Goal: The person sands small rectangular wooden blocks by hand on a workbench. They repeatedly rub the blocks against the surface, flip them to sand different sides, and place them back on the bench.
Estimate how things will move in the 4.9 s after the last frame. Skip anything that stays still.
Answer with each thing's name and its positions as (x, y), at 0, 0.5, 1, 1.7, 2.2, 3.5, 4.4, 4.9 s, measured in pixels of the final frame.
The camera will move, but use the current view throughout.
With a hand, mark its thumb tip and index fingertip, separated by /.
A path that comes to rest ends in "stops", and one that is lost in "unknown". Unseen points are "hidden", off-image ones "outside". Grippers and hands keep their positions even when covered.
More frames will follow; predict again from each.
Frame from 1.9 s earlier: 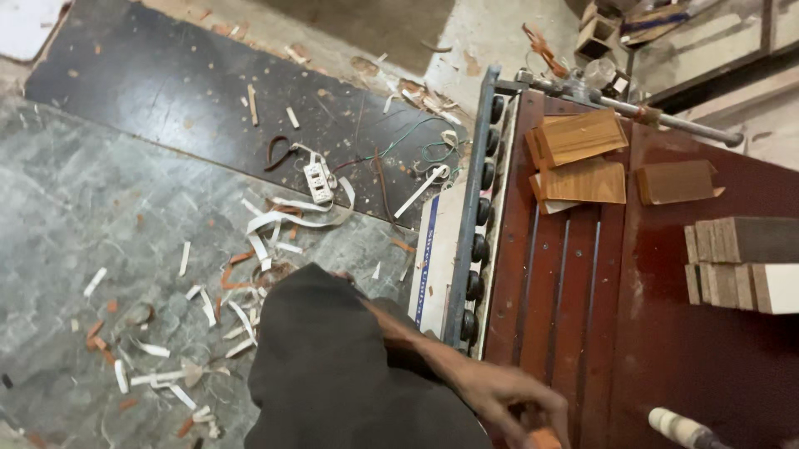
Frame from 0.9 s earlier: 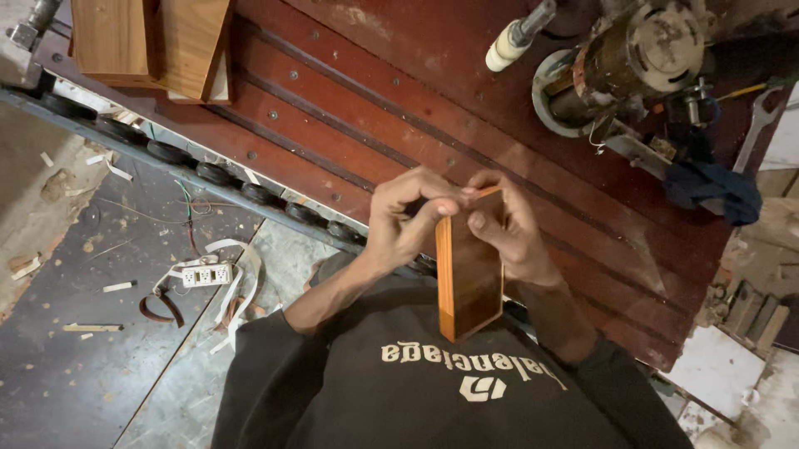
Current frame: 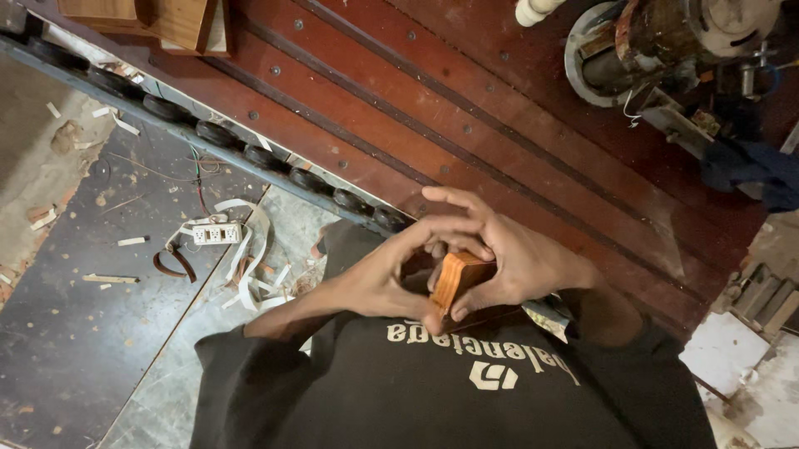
brown wood-grain block with orange edging: (457, 282) (464, 279) (474, 164) (484, 150) (489, 156) (510, 249) (540, 270) (508, 250)
left hand: (443, 265)/(463, 256) (454, 275)/(468, 250) (458, 158)/(457, 124) (470, 167)/(461, 125) (469, 171)/(466, 125) (406, 271)/(434, 169) (482, 300)/(500, 168) (463, 199)/(457, 191)
right hand: (457, 316)/(429, 191) (464, 304)/(442, 200) (499, 155)/(479, 139) (488, 153)/(497, 157) (482, 129)/(487, 146) (531, 242)/(522, 214) (519, 208)/(513, 189) (486, 261)/(490, 199)

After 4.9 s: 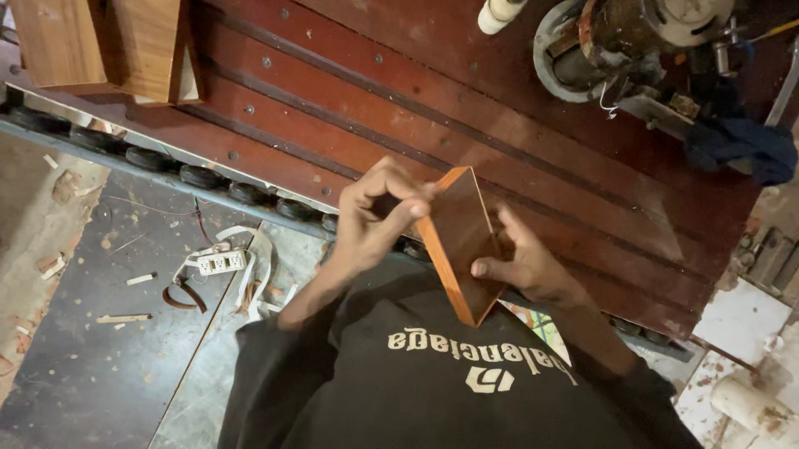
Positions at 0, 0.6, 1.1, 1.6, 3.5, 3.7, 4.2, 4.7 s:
brown wood-grain block with orange edging: (462, 244) (454, 296) (498, 255) (464, 272) (155, 0) stops
dark brown block with orange edging: hidden hidden hidden hidden hidden outside (514, 85) (486, 136)
left hand: (436, 200)/(431, 193) (420, 279)/(432, 277) (423, 312)/(430, 294) (446, 290)/(434, 171) unknown
right hand: (474, 258)/(472, 197) (492, 310)/(483, 275) (521, 230)/(536, 182) (463, 248)/(466, 207) (395, 231)/(395, 222) (469, 155)/(449, 129) (586, 57)/(495, 12) (483, 170)/(506, 128)

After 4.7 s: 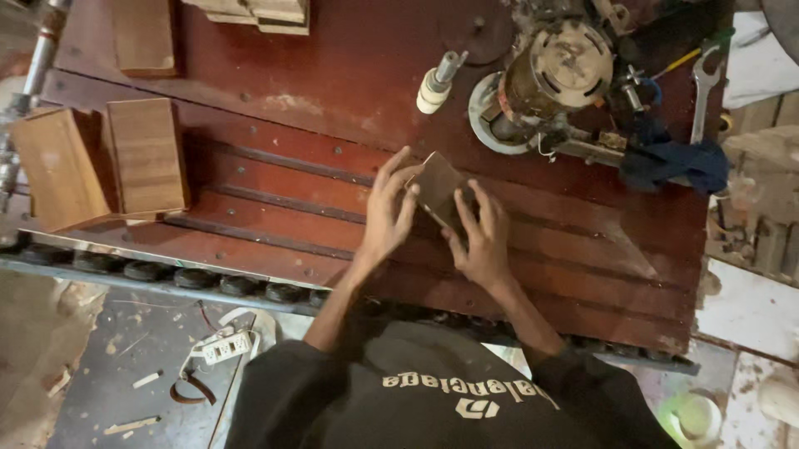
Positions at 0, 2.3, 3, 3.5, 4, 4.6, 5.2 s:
dark brown block with orange edging: (439, 191) (356, 121) (370, 79) (387, 152) (357, 210) (411, 219) (429, 241)
left hand: (417, 181)/(412, 154) (335, 106)/(338, 81) (354, 96)/(343, 42) (399, 174)/(351, 110) (464, 238)/(471, 161) (455, 382)/(475, 308) (442, 189)/(430, 148)
right hand: (443, 219)/(456, 182) (354, 147)/(341, 127) (430, 256)/(419, 249) (432, 242)/(451, 207) (418, 236)/(416, 221) (401, 247)/(406, 227) (399, 252)/(404, 246)

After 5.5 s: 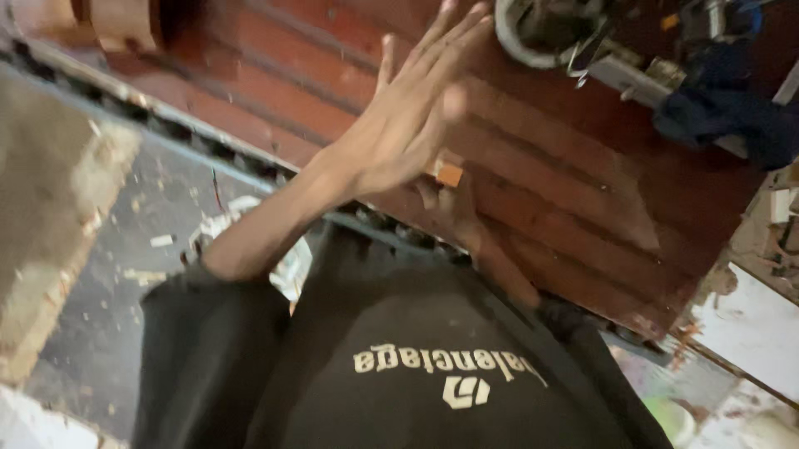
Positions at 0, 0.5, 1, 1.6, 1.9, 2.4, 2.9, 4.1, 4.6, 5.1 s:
dark brown block with orange edging: (444, 172) (439, 164) (437, 150) (440, 149) (413, 146) (460, 273) (461, 149) (487, 168) (485, 238) (478, 260)
left hand: (485, 97)/outside (424, 164)/(444, 104) (430, 154)/(439, 86) (449, 165)/(434, 138) (427, 158)/(412, 131) (403, 248)/(416, 213) (258, 144)/(330, 69) (473, 204)/(465, 124) (461, 317)/(462, 204) (486, 196)/(487, 196)
right hand: (408, 175)/(409, 162) (461, 156)/(440, 144) (463, 133)/(449, 146) (420, 99)/(433, 56) (441, 138)/(453, 53) (474, 266)/(454, 238) (469, 162)/(472, 125) (527, 167)/(537, 138) (506, 195)/(500, 162) (506, 208)/(493, 178)

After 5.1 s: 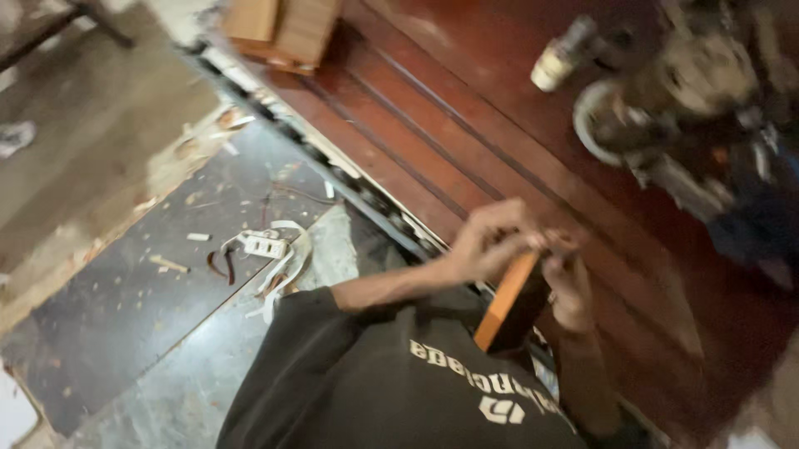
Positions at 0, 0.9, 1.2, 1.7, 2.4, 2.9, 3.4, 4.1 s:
dark brown block with orange edging: (514, 301) (513, 303) (519, 325) (573, 305) (554, 304) (554, 317) (499, 318) (499, 222)
left hand: (541, 241)/(540, 242) (468, 340)/(534, 266) (500, 307)/(522, 305) (509, 325)/(520, 311) (528, 347)/(561, 235) (568, 263)/(571, 258) (468, 349)/(510, 294) (491, 226)/(495, 209)
right hand: (545, 262)/(536, 236) (540, 323)/(527, 258) (539, 335)/(541, 298) (606, 274)/(589, 265) (603, 252)/(584, 230) (586, 270)/(586, 239) (492, 335)/(516, 211) (493, 244)/(523, 181)

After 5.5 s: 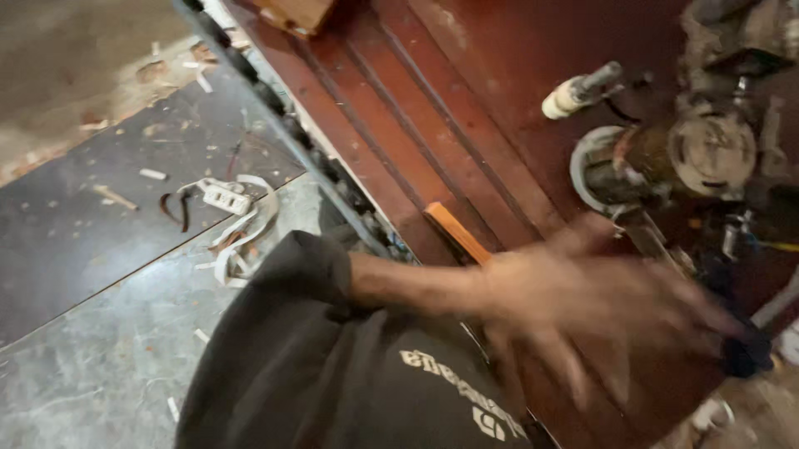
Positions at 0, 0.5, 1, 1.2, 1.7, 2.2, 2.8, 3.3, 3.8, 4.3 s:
dark brown block with orange edging: (458, 238) (481, 225) (507, 209) (467, 213) (443, 205) (512, 237) (494, 249) (474, 225) (480, 236) (477, 249)
left hand: (561, 391)/(627, 343) (634, 371)/(699, 272) (609, 304)/(639, 236) (574, 276)/(595, 219) (579, 273)/(611, 177) (548, 211)/(583, 147) (564, 266)/(596, 228) (558, 323)/(596, 281) (588, 363)/(630, 313) (552, 201)/(553, 180)
right hand: (477, 284)/(503, 281) (479, 258)/(504, 254) (492, 257)/(516, 252) (488, 252)/(509, 247) (477, 253)/(496, 248) (508, 248)/(528, 245) (484, 257)/(504, 251) (499, 251)/(524, 236) (481, 284)/(502, 270) (482, 277)/(498, 264)

